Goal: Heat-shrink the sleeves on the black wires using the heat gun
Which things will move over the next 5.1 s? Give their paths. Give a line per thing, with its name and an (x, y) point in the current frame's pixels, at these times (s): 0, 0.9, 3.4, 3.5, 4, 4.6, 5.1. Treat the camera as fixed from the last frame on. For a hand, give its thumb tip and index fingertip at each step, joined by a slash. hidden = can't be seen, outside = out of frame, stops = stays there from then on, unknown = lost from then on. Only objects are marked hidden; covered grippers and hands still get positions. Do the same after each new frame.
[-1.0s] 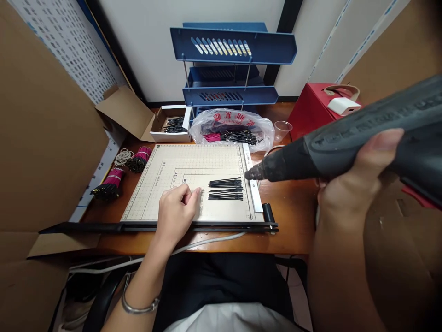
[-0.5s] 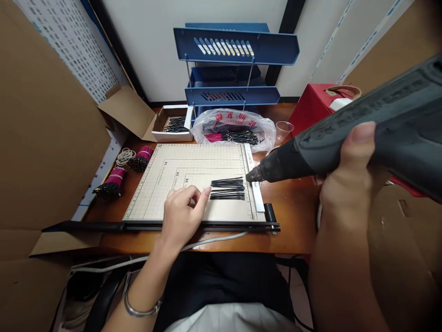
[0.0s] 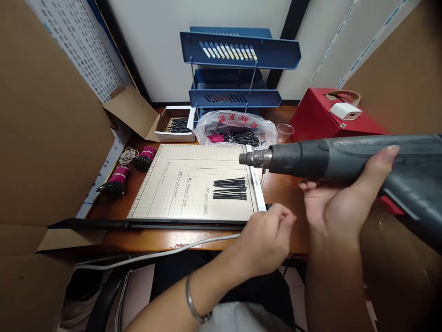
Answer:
dark gray heat gun: (359, 160) (385, 167) (316, 153) (319, 148) (312, 136) stops
bundle of sleeved black wires: (230, 189) (231, 188) (230, 190) (230, 190) (230, 190) (233, 192) (235, 199)
left hand: (289, 217)/(294, 224) (244, 215)/(232, 188) (314, 217)/(316, 222) (304, 227)/(299, 242) (228, 198)/(225, 189) (229, 196)/(225, 197) (227, 195)/(225, 207)
right hand: (395, 141)/(341, 146) (409, 162)/(351, 179) (336, 161)/(304, 146) (335, 157)/(305, 141) (314, 150)/(306, 140) (258, 193)/(249, 196) (245, 205)/(248, 208)

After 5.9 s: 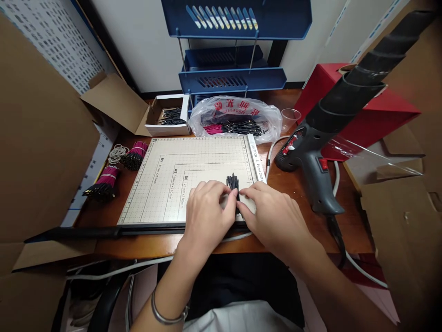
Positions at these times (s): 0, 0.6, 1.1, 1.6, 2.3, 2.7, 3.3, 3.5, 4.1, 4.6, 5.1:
left hand: (231, 193)/(230, 199) (229, 195)/(227, 200) (227, 196)/(227, 201) (227, 196)/(227, 201) (228, 196)/(227, 200) (225, 195)/(225, 198) (229, 196)/(226, 197) (225, 196)/(225, 197) (226, 194)/(225, 196) (220, 193)/(220, 197) (219, 195)/(223, 196)
right hand: (241, 202)/(243, 204) (244, 201)/(243, 206) (240, 195)/(232, 185) (241, 190)/(234, 180) (241, 195)/(243, 197) (247, 194)/(247, 195) (244, 197)/(242, 200) (243, 196)/(244, 200) (243, 196)/(245, 202) (246, 197)/(246, 202) (238, 190)/(242, 195)

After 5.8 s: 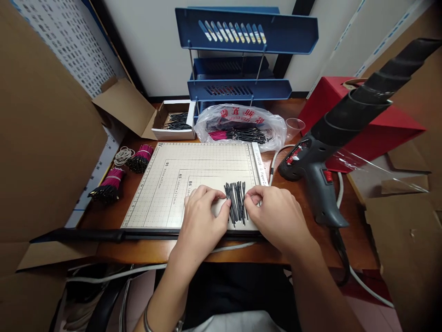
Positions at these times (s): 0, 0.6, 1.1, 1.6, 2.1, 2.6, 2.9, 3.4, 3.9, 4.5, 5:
bundle of sleeved black wires: (236, 202) (231, 192) (210, 191) (212, 192) (210, 191) (211, 191) (210, 191) (209, 192) (211, 199) (211, 199) (215, 200)
left hand: (225, 201)/(227, 200) (227, 200)/(231, 191) (205, 195)/(211, 188) (211, 206)/(213, 184) (207, 199)/(210, 178) (207, 198)/(213, 183) (207, 198)/(212, 187) (207, 194)/(212, 191) (208, 204)/(214, 194) (207, 202)/(212, 193) (214, 203)/(211, 204)
right hand: (252, 198)/(247, 205) (263, 201)/(257, 201) (250, 206)/(243, 207) (234, 194)/(230, 200) (235, 190)/(230, 195) (231, 187)/(227, 192) (240, 207)/(235, 209) (243, 213)/(237, 215) (244, 211)/(240, 210) (238, 210)/(232, 207) (241, 212)/(240, 212)

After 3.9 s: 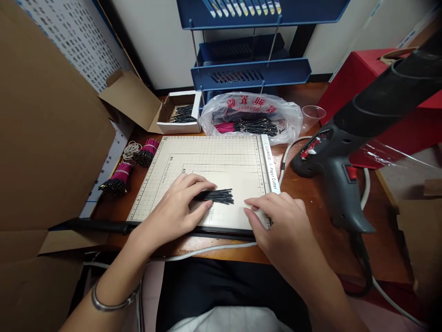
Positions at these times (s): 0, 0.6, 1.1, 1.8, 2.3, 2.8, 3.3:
bundle of sleeved black wires: (214, 196) (214, 195) (219, 196) (217, 187) (217, 188) (201, 181) (179, 111)
left hand: (211, 200)/(217, 190) (210, 199)/(215, 189) (217, 200)/(214, 200) (205, 195)/(204, 199) (204, 192)/(206, 189) (181, 183)/(194, 180) (177, 116)/(179, 115)
right hand: (249, 209)/(244, 207) (243, 207)/(236, 204) (245, 210)/(245, 210) (260, 210)/(257, 212) (268, 210)/(263, 207) (264, 213)/(267, 209) (279, 216)/(279, 209)

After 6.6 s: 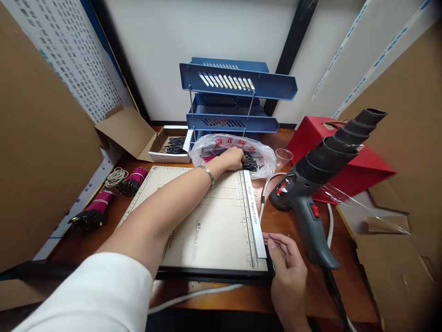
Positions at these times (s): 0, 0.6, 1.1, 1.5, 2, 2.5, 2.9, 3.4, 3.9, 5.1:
small bunch of black wires: (247, 160) (246, 158) (245, 156) (227, 162) (203, 197) (198, 211) (198, 211) (198, 211) (198, 211) (224, 217)
single black wire: hidden hidden hidden hidden (200, 180) (200, 180) (212, 205) (212, 205) (212, 205) hidden
single black wire: hidden hidden hidden hidden hidden hidden hidden hidden (205, 168) (209, 202)

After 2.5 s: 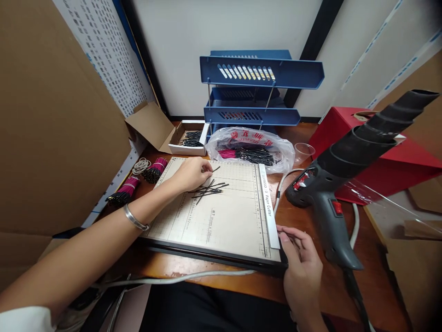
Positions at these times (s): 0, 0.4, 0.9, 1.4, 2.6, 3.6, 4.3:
small bunch of black wires: (209, 190) (209, 190) (209, 190) (209, 190) (237, 206) (246, 211) (257, 215)
single black wire: (214, 171) (225, 194) (225, 194) (225, 194) hidden hidden hidden
single black wire: hidden hidden hidden (219, 159) (222, 192) stops
left hand: (210, 174)/(212, 175) (221, 175)/(225, 177) (217, 161)/(212, 161) (209, 156)/(207, 160) (266, 237)/(249, 202) (274, 246)/(264, 210) (269, 232)/(261, 205)

